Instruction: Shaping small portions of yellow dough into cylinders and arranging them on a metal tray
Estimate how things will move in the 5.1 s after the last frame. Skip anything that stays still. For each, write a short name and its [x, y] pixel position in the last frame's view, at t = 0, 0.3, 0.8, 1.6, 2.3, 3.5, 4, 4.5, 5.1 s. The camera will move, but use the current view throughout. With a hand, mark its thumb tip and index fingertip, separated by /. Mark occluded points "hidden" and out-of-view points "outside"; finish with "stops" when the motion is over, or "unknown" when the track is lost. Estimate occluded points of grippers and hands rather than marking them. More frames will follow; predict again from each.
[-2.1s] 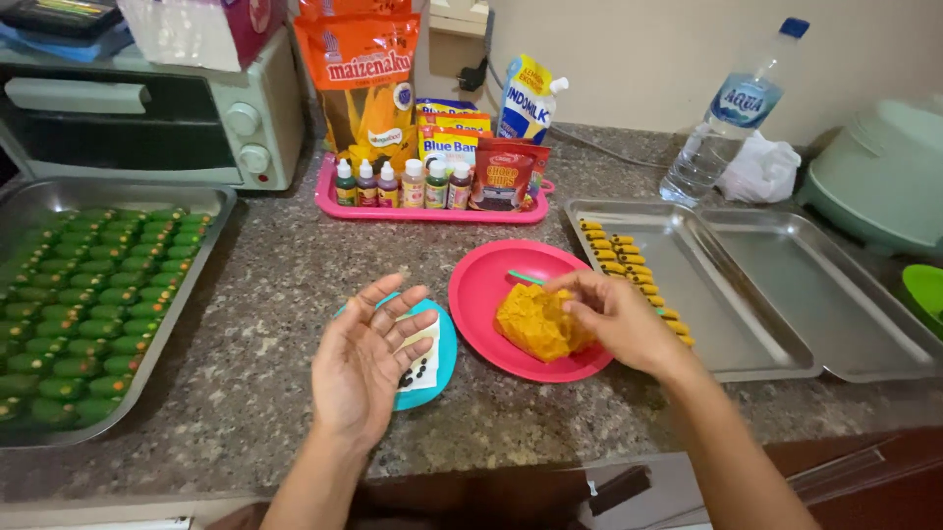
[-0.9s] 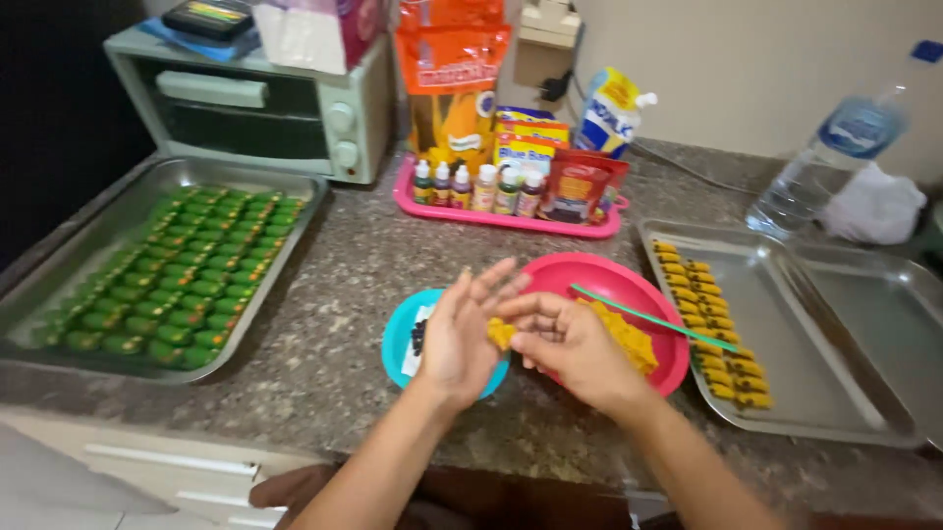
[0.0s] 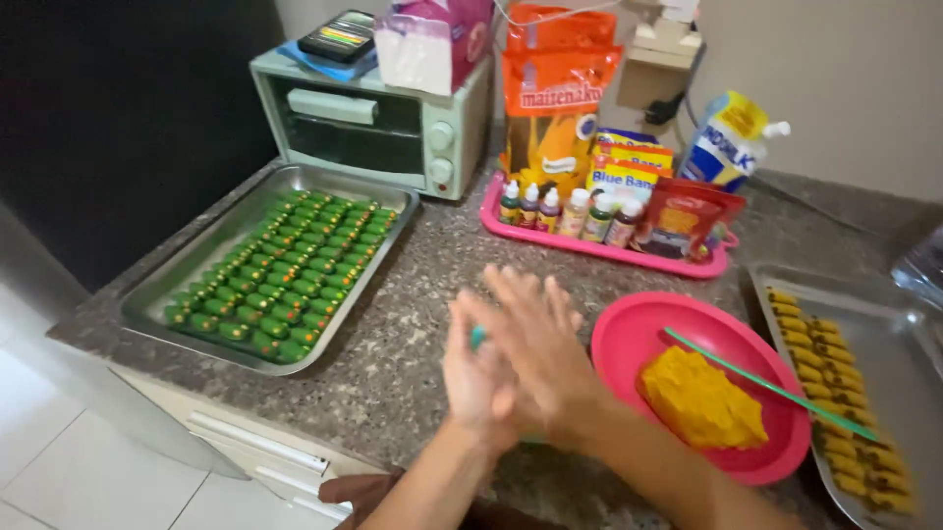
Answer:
small ridged yellow dough piece: hidden hidden hidden [524, 388] hidden hidden hidden [510, 363] [534, 394]
left hand: [455, 299]/[536, 273] [482, 341]/[538, 295] [467, 328]/[530, 299] [487, 320]/[538, 318] [518, 330]/[534, 305] [490, 311]/[536, 293] [468, 376]/[476, 312] [452, 311]/[546, 299] [483, 320]/[562, 308]
right hand: [501, 415]/[458, 303] [490, 360]/[454, 277] [493, 503]/[410, 367] [495, 317]/[497, 237] [494, 371]/[459, 277] [521, 401]/[454, 307] [467, 329]/[487, 281] [559, 338]/[550, 328] [530, 404]/[537, 381]

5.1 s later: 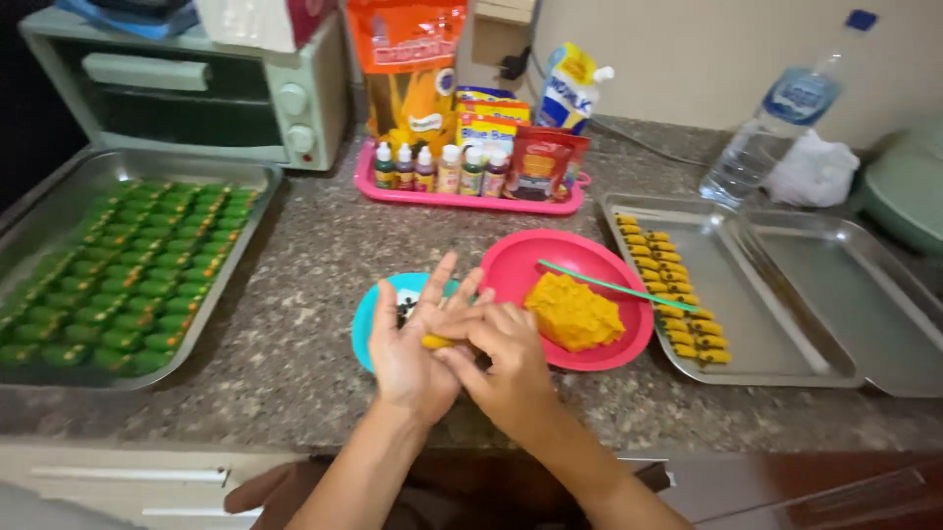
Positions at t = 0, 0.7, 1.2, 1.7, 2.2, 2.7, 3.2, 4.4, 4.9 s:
green plastic comb: [616, 287] [596, 270] [515, 317] [482, 311] [474, 306] [497, 315] [504, 311] [629, 300] [629, 300]
small ridged yellow dough piece: [438, 342] [623, 261] [538, 294] [491, 311] [491, 305] [490, 300] [498, 293] [417, 313] [357, 296]
left hand: [376, 283]/[451, 258] [415, 282]/[463, 256] [466, 295]/[493, 293] [465, 297]/[476, 277] [458, 296]/[482, 293] [470, 297]/[481, 280] [481, 295]/[494, 277] [399, 272]/[422, 239] [338, 260]/[372, 219]
right hand: [435, 350]/[437, 328] [621, 265]/[631, 260] [537, 303]/[542, 285] [489, 324]/[488, 301] [446, 284]/[435, 231] [476, 246]/[473, 214] [509, 310]/[498, 287] [452, 307]/[442, 299] [450, 326]/[458, 327]

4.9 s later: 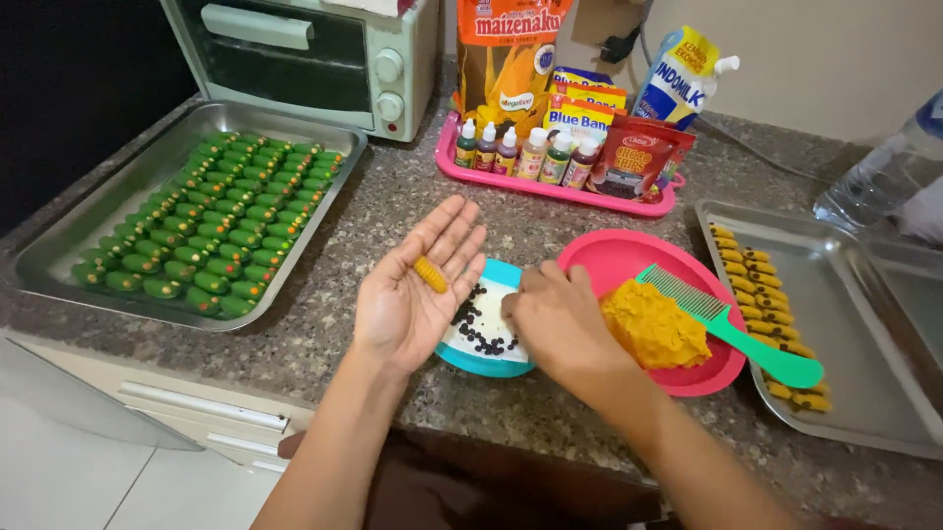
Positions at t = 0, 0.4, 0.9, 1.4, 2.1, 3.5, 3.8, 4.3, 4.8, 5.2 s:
small ridged yellow dough piece: [430, 274] [434, 276] [474, 299] [478, 302] [437, 287] [476, 301] [474, 301] [472, 302] [484, 297] [562, 269]
left hand: [417, 235]/[454, 197] [423, 243]/[464, 206] [470, 271]/[510, 236] [472, 274]/[510, 240] [418, 253]/[466, 212] [469, 284]/[481, 235] [473, 289]/[489, 236] [444, 283]/[484, 230] [417, 273]/[462, 220] [410, 268]/[451, 210]
right hand: [514, 317]/[522, 320] [519, 336]/[525, 329] [495, 290]/[494, 277] [486, 298]/[477, 285] [521, 341]/[524, 341] [476, 316]/[481, 306] [478, 316]/[483, 308] [471, 316]/[479, 286] [470, 320]/[479, 298] [553, 278]/[552, 264]

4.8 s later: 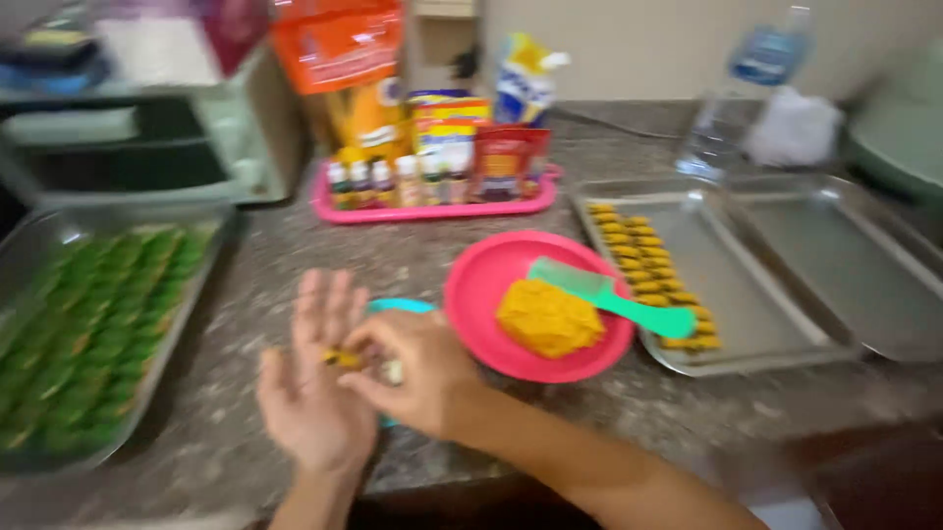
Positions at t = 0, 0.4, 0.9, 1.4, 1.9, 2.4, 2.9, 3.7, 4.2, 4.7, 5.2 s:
small ridged yellow dough piece: [343, 358] [397, 311] [644, 203] [630, 213] stops
left hand: [270, 354]/[319, 281] [245, 357]/[303, 275] [254, 339]/[337, 280] [274, 329]/[346, 282] [287, 327]/[356, 283] [307, 329]/[369, 287] [310, 334]/[372, 292] [309, 326]/[377, 284] [329, 324]/[392, 287] stops
right hand: [347, 381]/[352, 355] [411, 317]/[407, 304] [655, 203]/[652, 206] [635, 210]/[636, 212] [634, 211]/[633, 214] [550, 255]/[545, 245] [507, 318]/[521, 294] [529, 329]/[537, 303] [525, 337]/[539, 306] [526, 334]/[535, 302] [561, 322]/[552, 288]

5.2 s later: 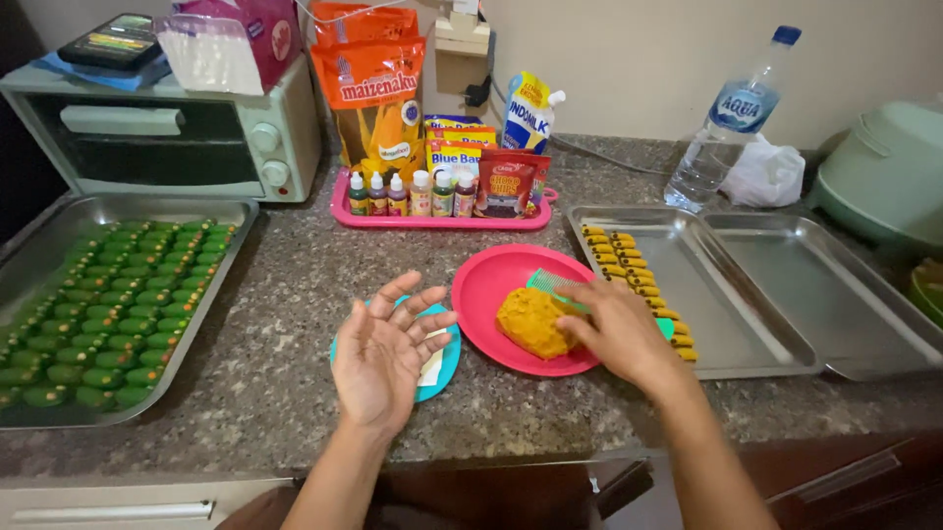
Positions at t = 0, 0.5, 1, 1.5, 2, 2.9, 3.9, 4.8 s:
left hand: [352, 302]/[416, 277] [355, 303]/[419, 279] [350, 304]/[417, 278] [359, 301]/[419, 281] [392, 305]/[431, 291] [419, 317]/[456, 310] [418, 319]/[450, 312] [318, 301]/[382, 274]
right hand: [561, 321]/[554, 291] [539, 336]/[545, 310] [540, 333]/[547, 315] [546, 322]/[549, 317] [554, 315]/[556, 319] [553, 325]/[565, 315] [547, 291]/[537, 278] [385, 335]/[358, 313]

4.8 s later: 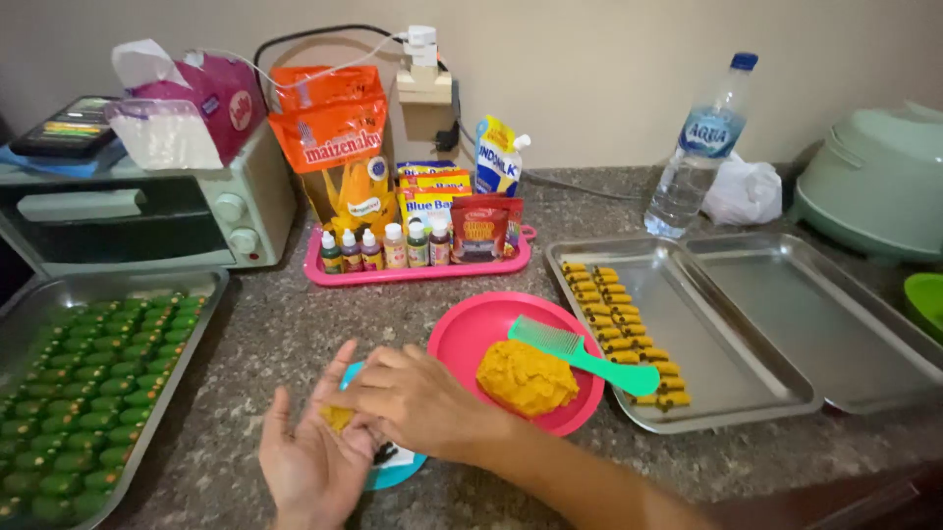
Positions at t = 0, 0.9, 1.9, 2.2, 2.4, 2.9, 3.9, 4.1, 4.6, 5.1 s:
small yellow dough piece: [337, 417] [349, 421] [343, 441] [352, 430] [357, 424] [369, 408] [369, 383] [374, 393] [363, 386] [377, 385]
left hand: [284, 385]/[353, 346] [321, 393]/[365, 354] [299, 389]/[356, 353] [291, 391]/[349, 354] [291, 391]/[347, 355] [357, 389]/[381, 367] [362, 394]/[377, 365] [367, 395]/[389, 373] [379, 392]/[386, 360] [380, 386]/[388, 362]
right hand: [355, 417]/[324, 397] [360, 432]/[339, 398] [344, 421]/[321, 420] [361, 417]/[349, 412] [350, 419]/[345, 413] [362, 404]/[360, 395] [376, 398]/[378, 385] [381, 405]/[370, 368] [374, 397]/[368, 379] [403, 361]/[399, 366]

